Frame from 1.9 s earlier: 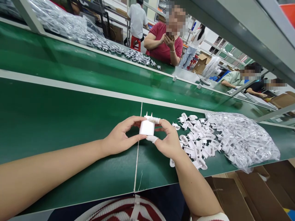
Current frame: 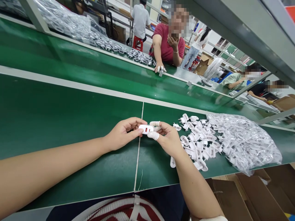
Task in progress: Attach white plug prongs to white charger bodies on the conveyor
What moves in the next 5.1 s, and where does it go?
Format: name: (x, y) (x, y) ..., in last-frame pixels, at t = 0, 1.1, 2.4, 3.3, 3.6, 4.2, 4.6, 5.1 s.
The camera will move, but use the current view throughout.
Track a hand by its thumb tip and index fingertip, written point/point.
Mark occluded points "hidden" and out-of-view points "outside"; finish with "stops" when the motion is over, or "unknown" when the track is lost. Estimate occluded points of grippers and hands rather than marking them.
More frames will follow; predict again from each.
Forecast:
white charger with two prongs: (146, 129) (146, 130) (146, 130) (146, 129) (145, 130) (131, 97) (124, 83) (111, 79)
left hand: (145, 130)/(147, 125) (146, 129)/(147, 124) (146, 125)/(146, 125) (148, 140)/(153, 125) (148, 139)/(153, 125) (143, 101)/(139, 93) (134, 87)/(136, 82) (138, 92)/(131, 75)
right hand: (145, 134)/(149, 125) (142, 139)/(148, 123) (151, 138)/(148, 125) (153, 139)/(152, 117) (153, 139)/(151, 117) (152, 138)/(152, 119) (150, 139)/(148, 123) (152, 137)/(149, 124)

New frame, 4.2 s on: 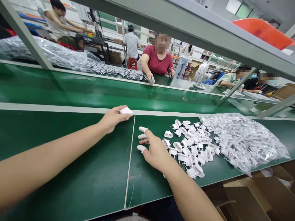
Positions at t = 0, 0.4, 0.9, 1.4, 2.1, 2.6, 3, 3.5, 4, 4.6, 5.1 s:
white charger with two prongs: (126, 111) (124, 98) (32, 86) stops
left hand: (131, 113)/(128, 107) (124, 102)/(126, 97) (128, 106)/(119, 92) (138, 140)/(139, 126) (136, 139)/(137, 137) (132, 134)/(134, 135) (133, 137)/(134, 138) (131, 139)/(134, 138) (134, 141)/(137, 141) (133, 143)/(136, 143) (133, 144)/(136, 144)
right hand: (141, 148)/(139, 129) (139, 149)/(136, 133) (141, 147)/(138, 134) (141, 144)/(139, 134) (160, 168)/(165, 153) (175, 156)/(175, 144) (176, 146)/(171, 139) (133, 144)/(126, 136) (149, 140)/(148, 127) (150, 146)/(139, 137) (146, 147)/(136, 139)

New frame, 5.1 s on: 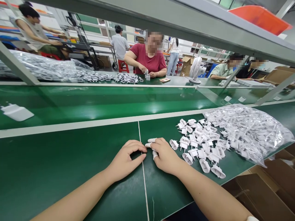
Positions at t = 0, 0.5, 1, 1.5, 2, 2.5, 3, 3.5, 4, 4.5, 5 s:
white plug prong cap: hidden hidden hidden (156, 148) (148, 149) (147, 149) (146, 147) (145, 146) (144, 145) (146, 149) (146, 149)
left hand: (144, 154)/(147, 153) (144, 154)/(147, 153) (144, 154)/(147, 153) (145, 154)/(147, 150) (146, 151)/(147, 147) (145, 150)/(148, 147) (143, 148)/(148, 145) (143, 146)/(145, 149) (143, 145)/(144, 148) (144, 149)/(147, 150) (145, 148)/(146, 151)
right hand: (157, 154)/(145, 147) (157, 154)/(146, 148) (157, 154)/(145, 148) (158, 150)/(153, 144) (148, 153)/(144, 146) (146, 155)/(145, 149) (146, 154)/(144, 146) (146, 153)/(144, 142) (147, 150)/(146, 139) stops

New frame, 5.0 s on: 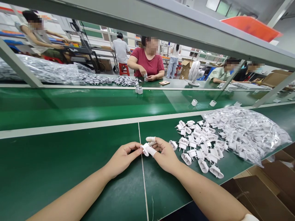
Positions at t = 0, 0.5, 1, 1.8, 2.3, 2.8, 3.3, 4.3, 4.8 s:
white plug prong cap: (146, 149) (146, 149) (146, 149) (163, 147) (160, 147) (157, 145) (154, 144) (135, 153) (135, 153)
white charger body: (194, 103) (194, 103) (194, 103) (194, 103) (194, 103) (168, 123) (140, 145) (135, 155) (135, 156)
left hand: (145, 148)/(146, 151) (144, 149)/(146, 151) (144, 149)/(146, 151) (150, 115)/(146, 121) (179, 108)/(171, 104) unknown
right hand: (145, 149)/(145, 141) (145, 151)/(144, 141) (144, 151)/(146, 139) (146, 147)/(147, 141) (145, 164)/(144, 156) (145, 161)/(143, 153) (150, 143)/(148, 138) (140, 152)/(135, 149) (139, 151)/(134, 149)

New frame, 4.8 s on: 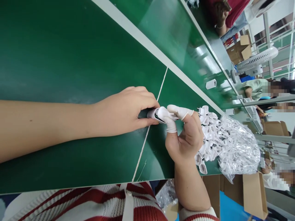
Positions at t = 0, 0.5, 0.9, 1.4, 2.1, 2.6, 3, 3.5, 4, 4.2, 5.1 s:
white plug prong cap: (162, 114) (160, 113) (163, 113) (159, 113) (179, 124) outside hidden hidden hidden hidden hidden
white charger body: (153, 115) (152, 114) (153, 114) (152, 114) (172, 125) outside hidden hidden hidden hidden hidden
white plug prong cap: hidden hidden hidden hidden hidden hidden (163, 114) (165, 112) (169, 111) (170, 115) (160, 118)
white charger body: (211, 84) (211, 84) (211, 84) (211, 84) (211, 84) (211, 84) (211, 84) (150, 85) (153, 113) (154, 116) (153, 118)
left hand: (160, 122)/(157, 115) (159, 122)/(156, 116) (159, 120)/(155, 115) (158, 121)/(155, 115) (166, 124)/(168, 115) (174, 15)/(153, 5) (193, 56)/(184, 34) (177, 100)/(170, 92) (166, 128)/(164, 116) (164, 128)/(165, 119) (162, 126)/(162, 120)
right hand: (169, 116)/(168, 110) (168, 116)/(164, 115) (169, 116)/(167, 111) (169, 116)/(163, 116) (171, 116)/(186, 93) (189, 131)/(185, 119) (177, 119)/(176, 108) (173, 124)/(180, 116) (189, 121)/(185, 112) (182, 120)/(185, 116) (168, 121)/(170, 117)

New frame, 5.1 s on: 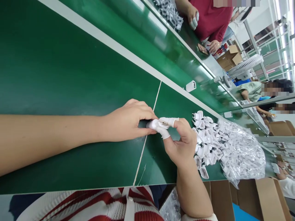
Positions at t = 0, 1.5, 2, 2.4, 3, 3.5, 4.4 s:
white plug prong cap: (157, 125) (148, 31) stops
white charger body: (151, 125) (212, 46) stops
white plug prong cap: hidden (184, 116) (194, 120) (184, 122) (159, 124) (156, 124) (150, 42)
white charger body: (191, 86) (191, 86) (171, 124) (168, 132) (153, 125) (148, 125) (150, 50)
left hand: (157, 132)/(157, 126) (182, 80)/(174, 58) (165, 126)/(165, 115) (161, 134)/(161, 124) (158, 130)/(155, 129) (156, 129)/(156, 127) (151, 57)/(144, 51)
right hand: (162, 126)/(162, 123) (186, 121)/(180, 114) (203, 121)/(193, 110) (184, 121)/(180, 109) (163, 126)/(159, 119) (160, 126)/(158, 122) (187, 136)/(185, 126)

